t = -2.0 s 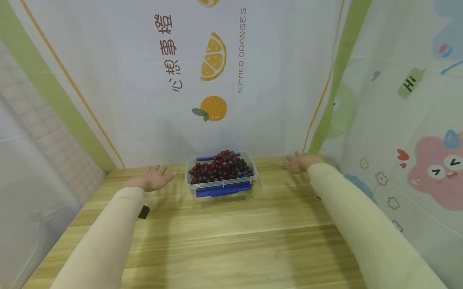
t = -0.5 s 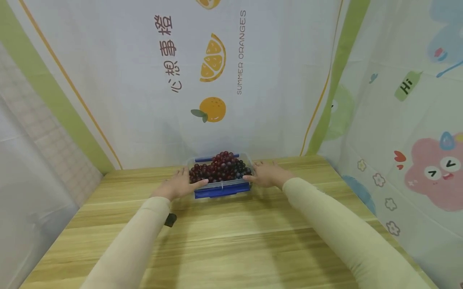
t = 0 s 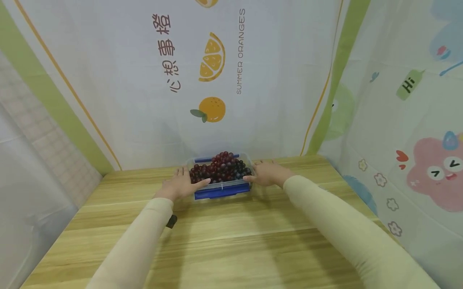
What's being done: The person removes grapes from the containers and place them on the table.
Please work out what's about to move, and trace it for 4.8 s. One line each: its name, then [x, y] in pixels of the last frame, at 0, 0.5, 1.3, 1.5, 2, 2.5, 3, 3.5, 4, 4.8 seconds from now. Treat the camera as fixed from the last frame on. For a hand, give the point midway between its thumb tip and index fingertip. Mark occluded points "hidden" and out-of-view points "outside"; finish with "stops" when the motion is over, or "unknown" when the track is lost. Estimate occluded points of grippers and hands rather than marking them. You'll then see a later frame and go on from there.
medium bunch of red grapes: [224, 162] [224, 162] [218, 168] [218, 168] [221, 167] [222, 167] [224, 159] [241, 146] [273, 165] [272, 183]
right hand: [244, 172] [232, 162] [216, 166] [219, 166] [221, 168] [222, 166] [225, 153] [247, 140] [271, 155] [275, 181]

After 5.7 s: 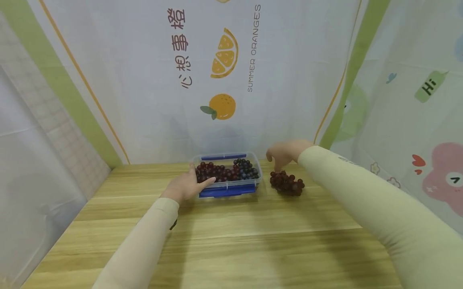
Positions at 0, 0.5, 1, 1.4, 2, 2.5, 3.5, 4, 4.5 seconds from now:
bunch of black grapes: [246, 169] [246, 169] [240, 169] [239, 169] [237, 169] [238, 168] [245, 169] [245, 160] [247, 158]
right hand: [269, 168] [244, 172] [242, 178] [241, 180] [241, 178] [243, 177] [242, 158] [241, 148] [244, 144]

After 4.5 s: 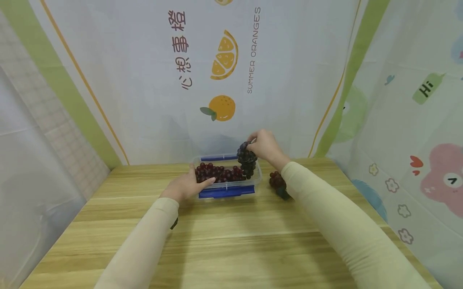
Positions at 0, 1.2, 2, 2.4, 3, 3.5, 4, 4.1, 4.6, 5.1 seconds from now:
bunch of black grapes: [247, 159] [268, 139] [316, 130] [335, 148] [338, 173] [335, 176] [336, 181] [336, 182] [335, 185] [336, 187]
right hand: [243, 145] [268, 122] [322, 115] [339, 133] [335, 164] [332, 173] [333, 184] [333, 186] stops

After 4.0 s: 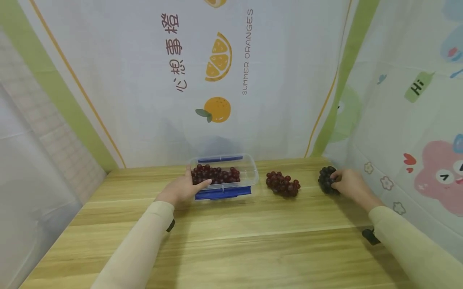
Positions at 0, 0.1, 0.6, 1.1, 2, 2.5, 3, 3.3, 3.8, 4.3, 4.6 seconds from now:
right hand: [329, 183] [329, 186] [325, 188] [325, 186] [299, 164] [276, 157] [246, 160] [228, 166] [216, 179] stops

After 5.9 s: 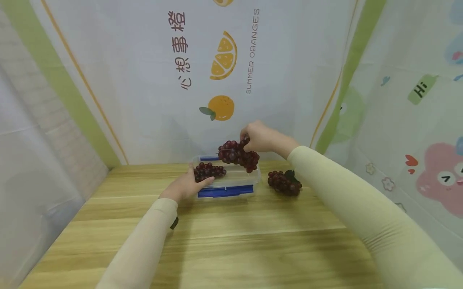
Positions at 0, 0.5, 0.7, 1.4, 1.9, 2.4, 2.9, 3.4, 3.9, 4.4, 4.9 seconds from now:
large bunch of red grapes: [239, 155] [248, 158] [259, 167] [292, 203] [305, 227] [302, 233] [302, 234] [301, 236] [301, 238] [303, 240] [299, 242]
right hand: [240, 146] [255, 152] [264, 160] [301, 197] [310, 218] [306, 222] [289, 232] [287, 236] [283, 237] [282, 234] [279, 213]

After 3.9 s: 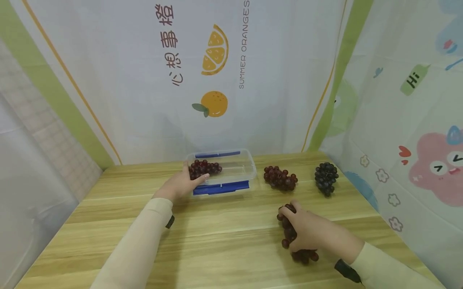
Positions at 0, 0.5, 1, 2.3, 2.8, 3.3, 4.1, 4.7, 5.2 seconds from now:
small bunch of red grapes: [204, 168] [204, 168] [204, 168] [204, 168] [204, 168] [200, 171] [211, 170] stops
right hand: [279, 232] [278, 229] [274, 209] [215, 163] [196, 171] [188, 175] [210, 178] [205, 171] [200, 175]

